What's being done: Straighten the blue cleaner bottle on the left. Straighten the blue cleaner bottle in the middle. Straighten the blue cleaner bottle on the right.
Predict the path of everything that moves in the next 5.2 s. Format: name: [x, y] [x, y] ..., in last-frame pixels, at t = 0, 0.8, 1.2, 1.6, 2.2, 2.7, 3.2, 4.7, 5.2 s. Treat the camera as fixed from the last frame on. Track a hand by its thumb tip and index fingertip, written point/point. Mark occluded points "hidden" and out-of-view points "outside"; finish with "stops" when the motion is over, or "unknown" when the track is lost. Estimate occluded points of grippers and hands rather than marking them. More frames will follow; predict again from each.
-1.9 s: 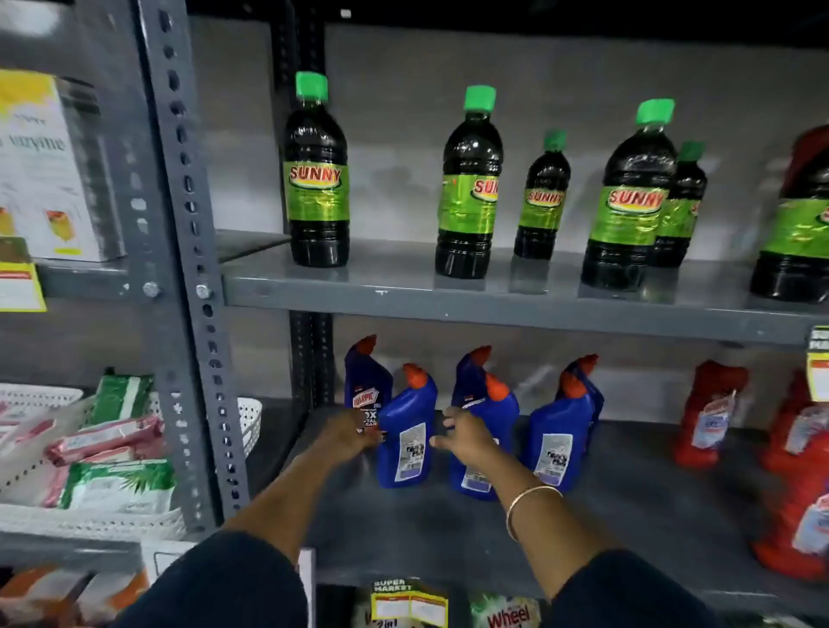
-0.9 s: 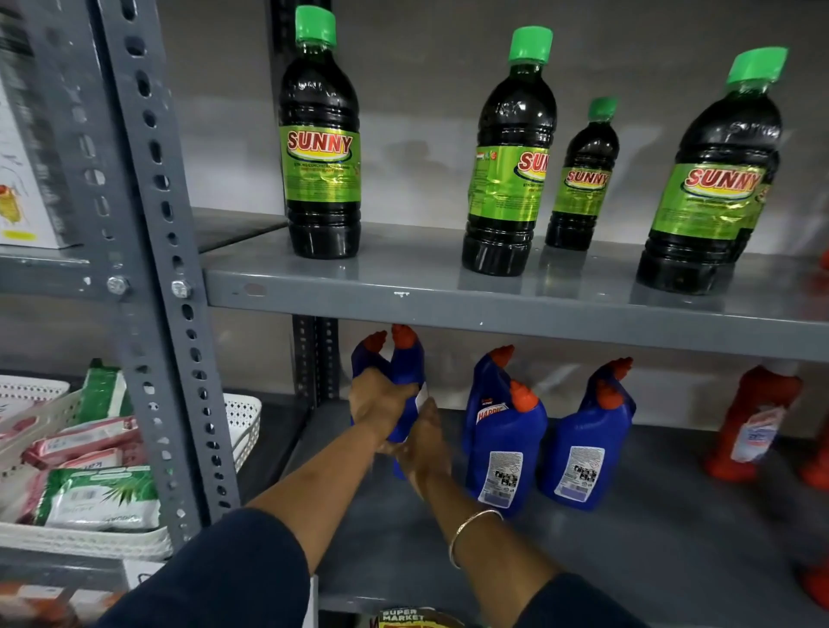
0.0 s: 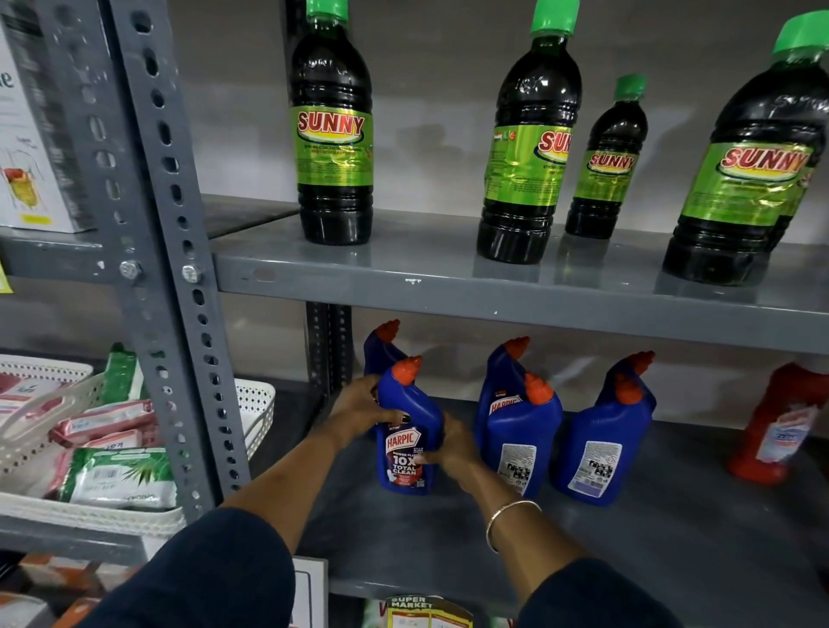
blue Harpic cleaner bottle: [522, 440] [522, 440] [518, 444] [521, 431] [533, 399] [515, 435] [513, 445] [496, 438] [496, 438]
blue Harpic cleaner bottle: [601, 444] [601, 444] [601, 444] [601, 444] [601, 444] [601, 444] [601, 444] [625, 406] [620, 441]
left hand: [405, 422]/[398, 392] [492, 393]/[476, 345] [510, 445]/[504, 411] [519, 430]/[507, 413] [529, 380]/[520, 385] [509, 421]/[499, 404] [515, 442]/[505, 415] [655, 402]/[615, 396] [633, 430]/[608, 402]
right hand: [414, 465]/[422, 424] [509, 490]/[523, 488] [517, 476]/[535, 451] [528, 460]/[537, 442] [506, 431]/[519, 417] [521, 472]/[526, 433] [524, 488]/[530, 447] [601, 457]/[624, 431] [626, 483]/[611, 442]

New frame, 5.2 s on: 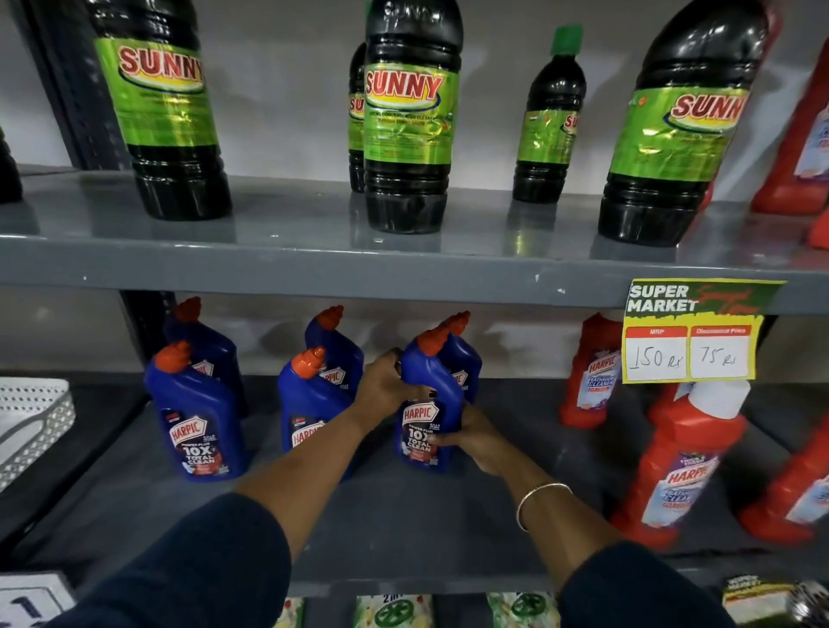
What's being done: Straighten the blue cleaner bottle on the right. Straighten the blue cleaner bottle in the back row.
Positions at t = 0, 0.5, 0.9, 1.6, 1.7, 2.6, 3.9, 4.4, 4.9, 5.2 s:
blue Harpic cleaner bottle: [196, 418] [196, 418] [196, 418] [196, 418] [196, 418] [196, 418] [196, 418] [208, 418] [188, 470] [188, 468]
blue Harpic cleaner bottle: [315, 408] [315, 408] [315, 408] [315, 408] [315, 408] [322, 417] [322, 462] stops
blue Harpic cleaner bottle: [429, 404] [425, 410] [426, 411] [431, 437] [432, 448] [434, 454] stops
left hand: [431, 393]/[414, 366] [426, 401]/[407, 375] [420, 418]/[412, 390] [418, 457]/[407, 443] [419, 467]/[407, 452] [296, 461]/[285, 444] [174, 476]/[166, 466] [176, 446]/[178, 448] [144, 497]/[149, 494] [151, 507]/[154, 484]
right hand: [428, 445]/[427, 405] [428, 452]/[427, 410] [430, 450]/[436, 412] [436, 479]/[444, 450] [438, 489]/[446, 460] [321, 457]/[339, 436] [210, 481]/[227, 480] [205, 443]/[236, 436] [184, 501]/[220, 488] [182, 504]/[220, 484]

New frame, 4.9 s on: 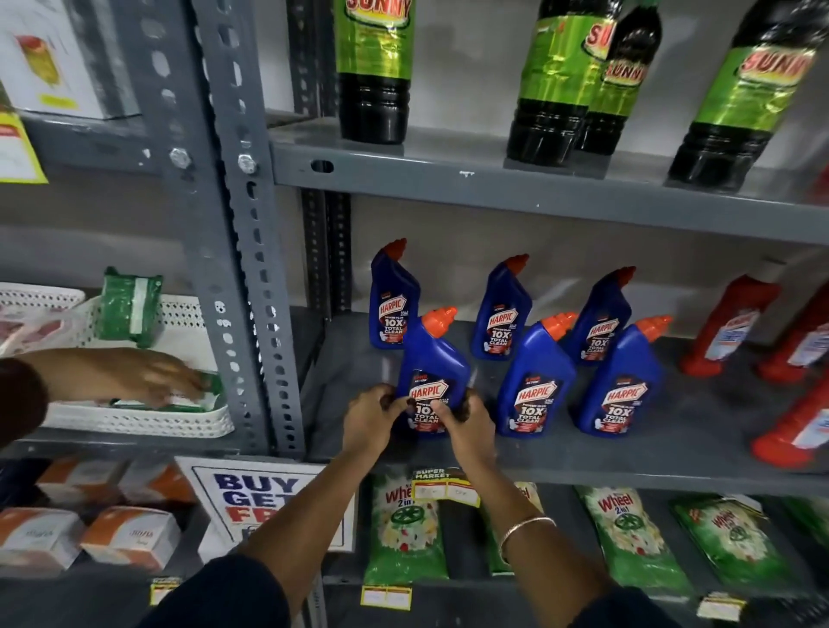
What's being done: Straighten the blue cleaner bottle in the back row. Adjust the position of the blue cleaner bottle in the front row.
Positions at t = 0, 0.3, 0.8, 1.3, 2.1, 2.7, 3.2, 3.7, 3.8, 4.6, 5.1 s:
blue Harpic cleaner bottle: [431, 378] [431, 376] [402, 377] [390, 375] [391, 382] stops
left hand: [404, 395]/[396, 396] [412, 403]/[400, 388] [382, 409]/[373, 390] [373, 419]/[365, 391] [373, 422]/[366, 393] [390, 396]/[341, 345] [523, 402]/[500, 345] [521, 417]/[506, 396] [522, 421]/[507, 399] [528, 425]/[507, 391] [624, 408]/[598, 365]
right hand: [434, 401]/[449, 395] [435, 403]/[450, 392] [406, 404]/[418, 399] [397, 424]/[408, 400] [397, 431]/[408, 406] [427, 440]/[439, 415] [527, 428]/[546, 407] [542, 428]/[546, 407] [543, 431]/[547, 411] [546, 438]/[553, 412] [631, 417]/[643, 396]

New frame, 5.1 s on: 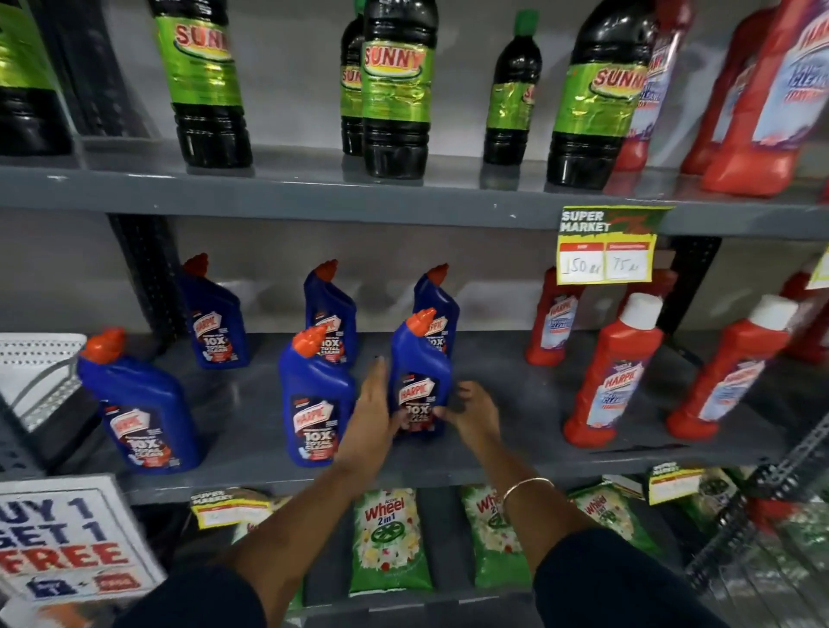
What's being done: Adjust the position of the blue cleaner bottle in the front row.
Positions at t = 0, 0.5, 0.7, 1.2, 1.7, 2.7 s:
blue Harpic cleaner bottle: [420, 378] [436, 386] [445, 389] [449, 391] stops
left hand: [407, 405]/[384, 363] [421, 405]/[414, 404] [429, 411]/[421, 404] [434, 416]/[426, 404] [432, 417]/[424, 403] [441, 419]/[430, 403]
right hand: [432, 413]/[453, 391] [451, 418]/[456, 403] [460, 423]/[463, 407] [465, 427]/[469, 411] stops

